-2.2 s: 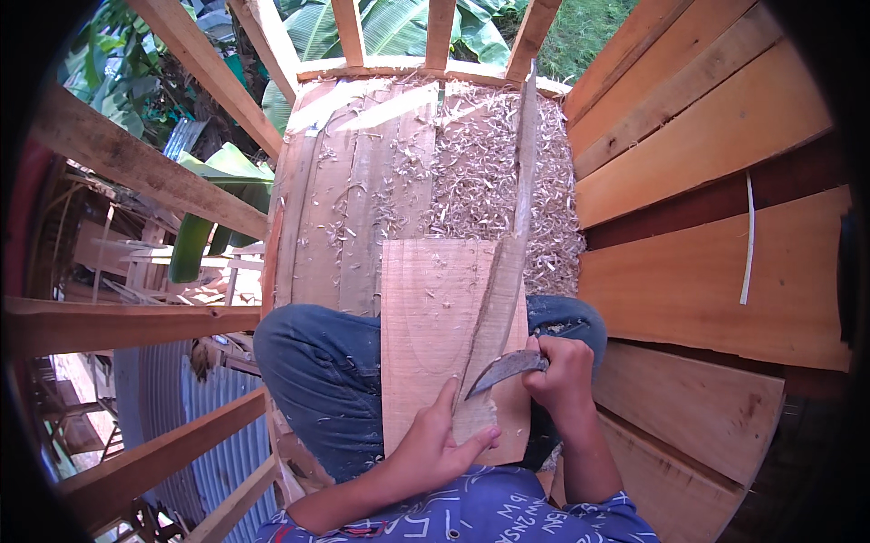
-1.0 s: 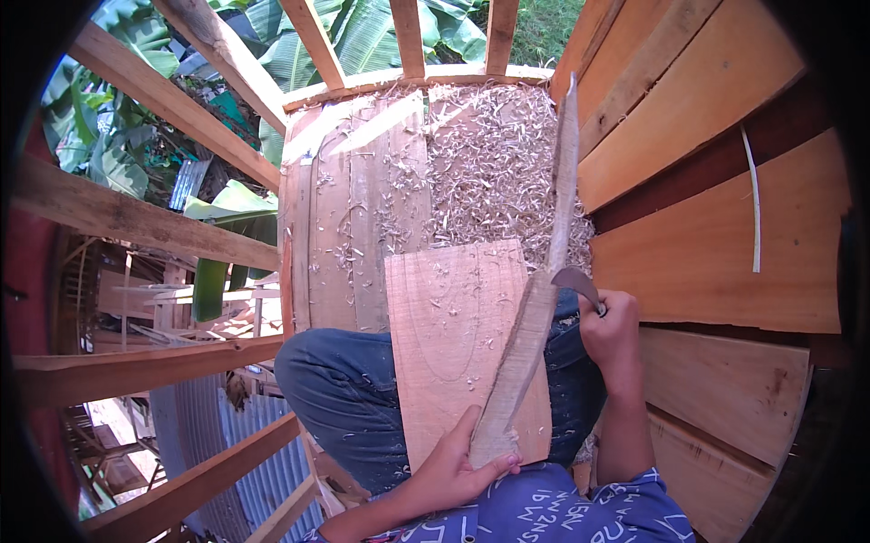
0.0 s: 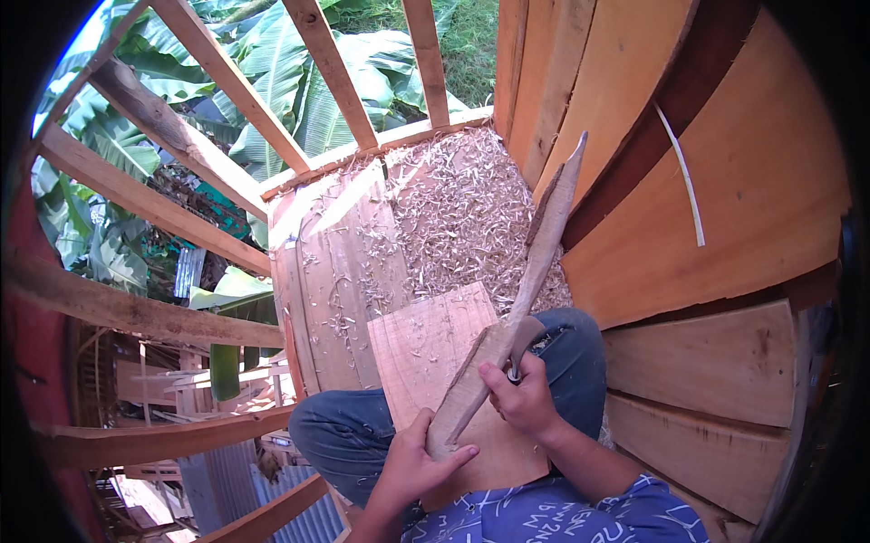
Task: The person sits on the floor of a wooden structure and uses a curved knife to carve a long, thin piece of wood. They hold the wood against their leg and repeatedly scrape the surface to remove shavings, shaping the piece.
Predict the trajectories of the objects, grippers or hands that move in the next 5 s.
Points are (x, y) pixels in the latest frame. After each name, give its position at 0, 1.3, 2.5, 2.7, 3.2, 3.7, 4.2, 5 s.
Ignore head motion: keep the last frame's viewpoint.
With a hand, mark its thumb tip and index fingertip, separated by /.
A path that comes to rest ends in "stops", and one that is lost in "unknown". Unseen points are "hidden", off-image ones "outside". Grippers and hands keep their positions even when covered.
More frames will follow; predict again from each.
curved knife: (523, 342) (499, 358) (511, 341) (531, 311) (500, 360) (517, 325) (502, 366) (495, 366)
long, thin pointed piece of wood: (518, 315) (486, 309) (496, 313) (496, 317) (493, 319) (494, 324) (488, 321) (484, 324)
left hand: (475, 450)/(444, 425) (454, 446)/(428, 450) (448, 461)/(436, 411) (455, 459)/(440, 418) (446, 465)/(434, 414) (461, 461)/(450, 425) (445, 465)/(431, 415) (454, 457)/(449, 430)
right hand: (482, 368)/(476, 356) (496, 374)/(545, 371) (506, 353)/(552, 352) (522, 333)/(558, 340) (491, 376)/(533, 369) (510, 342)/(548, 348) (491, 378)/(533, 369) (484, 385)/(527, 374)

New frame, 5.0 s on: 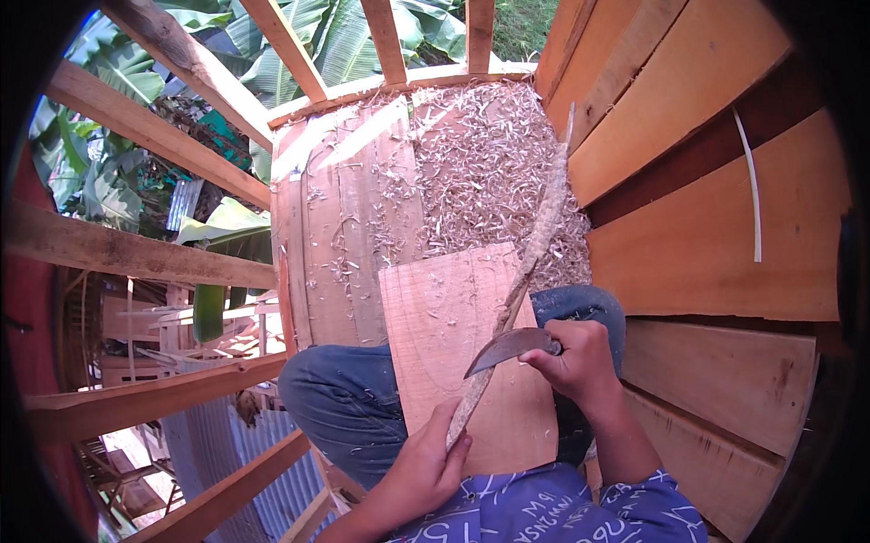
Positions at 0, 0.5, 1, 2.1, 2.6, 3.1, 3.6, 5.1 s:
curved knife: (522, 341) (555, 289) (520, 338) (527, 333) (515, 345) (487, 372) (561, 300) (517, 321)
long, thin pointed piece of wood: (518, 292) (519, 303) (511, 285) (512, 295) (511, 302) (506, 297) stops
left hand: (466, 437)/(464, 406) (476, 452)/(478, 419) (465, 440)/(462, 406) (470, 450)/(468, 417) (464, 453)/(464, 422) (468, 450)/(472, 417) (460, 480)/(461, 446) (452, 463)/(453, 426)
right hand: (511, 361)/(552, 353) (546, 302)/(581, 312) (507, 358)/(559, 343) (523, 347)/(574, 338) (504, 372)/(550, 359) (489, 389)/(527, 370) (561, 320)/(551, 331) (507, 354)/(542, 341)

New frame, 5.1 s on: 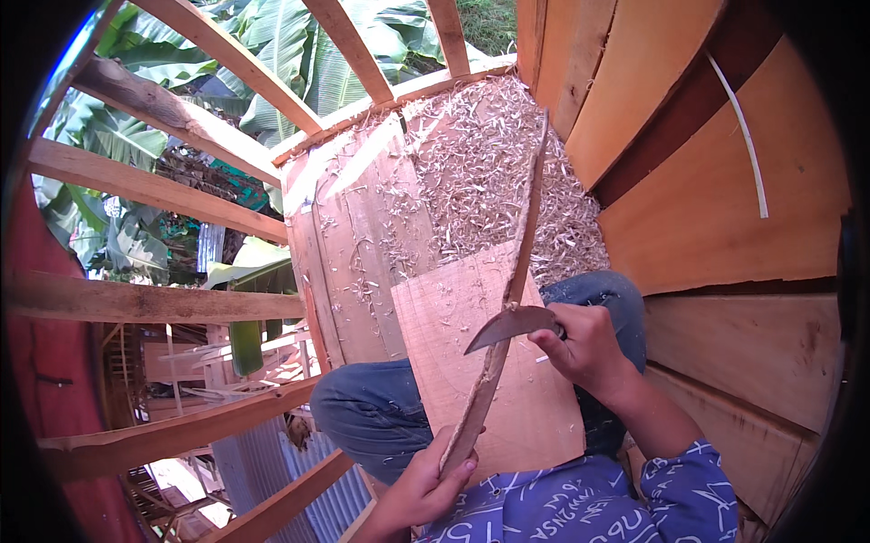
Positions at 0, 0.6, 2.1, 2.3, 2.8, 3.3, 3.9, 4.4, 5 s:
curved knife: (525, 319) (531, 318) (581, 289) (519, 363) (545, 361) (514, 407) (575, 279) (514, 405) (530, 344)
long, thin pointed piece of wood: (511, 301) (498, 313) (465, 312) (486, 317) (526, 327) (490, 316) (540, 352) (478, 331) (456, 342)
left hand: (475, 465)/(475, 429) (466, 463)/(483, 432) (451, 468)/(487, 453) (458, 464)/(492, 465) (518, 455)/(496, 422) (502, 434)/(471, 406) (529, 461)/(500, 426) (505, 446)/(475, 409) (493, 447)/(470, 405)
right hand: (518, 353)/(554, 334) (533, 329)/(545, 325) (562, 309)/(584, 320) (506, 385)/(519, 373) (484, 398)/(484, 379) (529, 397)/(546, 400) (572, 301)/(583, 314) (527, 372)/(544, 384) (526, 357)/(559, 354)

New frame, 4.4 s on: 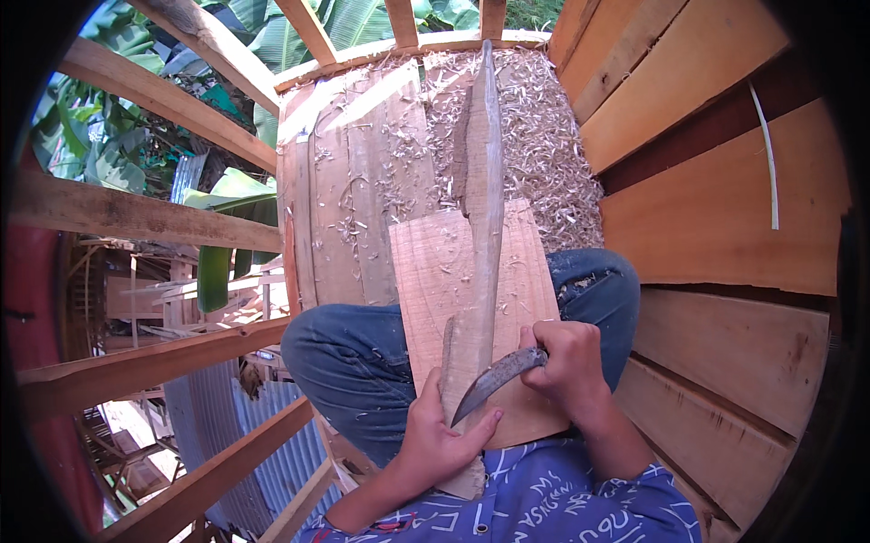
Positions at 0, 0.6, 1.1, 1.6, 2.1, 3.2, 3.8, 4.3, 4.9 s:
curved knife: (507, 368) (533, 306) (497, 357) (494, 357) (497, 336) (520, 312) (497, 343) (548, 312) (525, 351)
long, thin pointed piece of wood: (484, 282) (456, 292) (456, 281) (447, 266) (456, 279) (484, 287) (472, 271) (491, 289) (508, 292)
left hand: (498, 410)/(469, 367) (483, 411)/(459, 363) (488, 419)/(457, 365) (481, 413)/(448, 359) (484, 417)/(448, 363) (495, 420)/(461, 393) (481, 399)/(442, 374) (497, 420)/(464, 387) (484, 431)/(485, 398)
right hand: (525, 334)/(540, 351) (530, 318)/(559, 322) (488, 379)/(541, 356) (497, 369)/(544, 355) (486, 361)/(540, 340) (518, 317)/(563, 314) (491, 361)/(545, 348) (527, 322)/(529, 323) (512, 367)/(530, 364)

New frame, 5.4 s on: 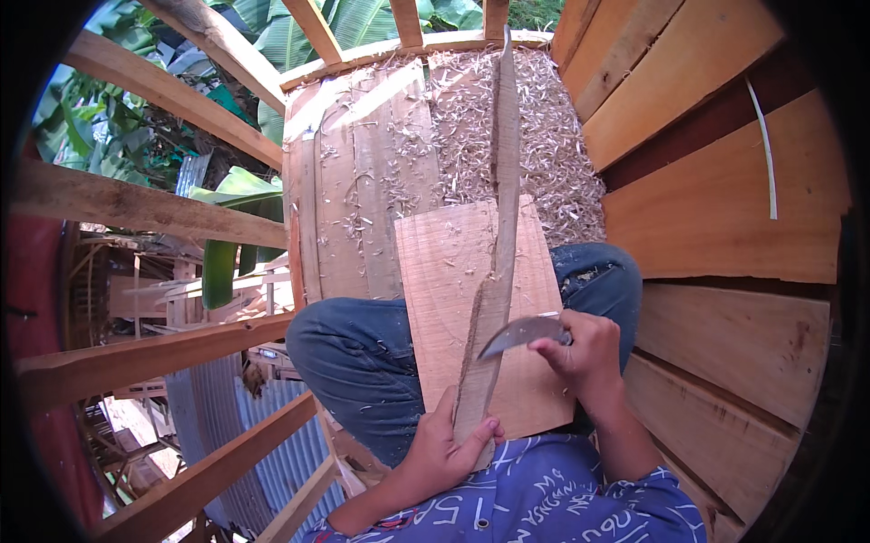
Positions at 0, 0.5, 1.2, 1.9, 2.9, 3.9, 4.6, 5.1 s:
curved knife: (531, 327) (518, 359) (561, 285) (506, 316) (512, 301) (513, 304) (517, 332) (514, 332)
long, thin pointed piece of wood: (503, 265) (501, 250) (540, 265) (502, 255) (493, 262) (488, 274) (499, 284) (491, 275)
left hand: (494, 421)/(489, 402) (493, 418)/(489, 389) (476, 422)/(482, 404) (471, 370)/(443, 354) (477, 382)/(434, 375) (483, 391)/(453, 383) stops
right hand: (529, 338)/(569, 335) (508, 378)/(560, 359) (518, 305)/(503, 278) (507, 335)/(542, 329) (514, 320)/(559, 318) (511, 320)/(560, 315) (516, 346)/(555, 340) (524, 337)/(558, 335)

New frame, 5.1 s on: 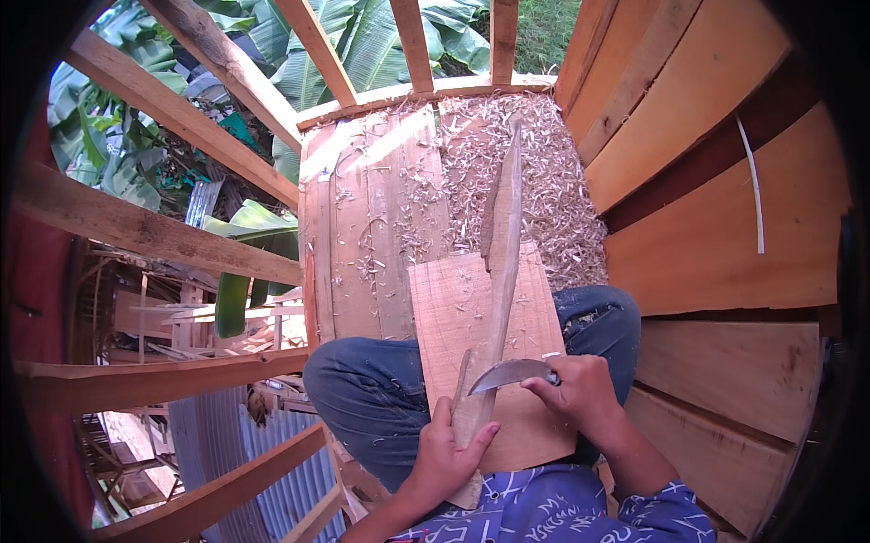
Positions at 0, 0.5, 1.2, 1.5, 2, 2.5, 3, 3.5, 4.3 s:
curved knife: (519, 371) (566, 314) (585, 291) (540, 330) (531, 365) (523, 372) (525, 388) (551, 379) (533, 366)
long, thin pointed piece of wood: (499, 319) (519, 326) (503, 339) (513, 312) (484, 391) (491, 410) (502, 426) (509, 427) (495, 422)
left hand: (497, 426)/(466, 417) (503, 436)/(463, 430) (486, 443)/(451, 433) (479, 435)/(444, 415) (435, 485)/(416, 468) (447, 495)/(432, 478) (442, 502)/(436, 479) (437, 506)/(438, 479) (429, 505)/(435, 476)
right hand: (528, 376)/(560, 372) (562, 330)/(589, 341) (590, 308)/(606, 321) (554, 337)/(581, 344) (539, 379)/(562, 383) (531, 380)/(571, 386) (522, 399)/(565, 397) (549, 380)/(585, 386) (538, 373)/(576, 376)

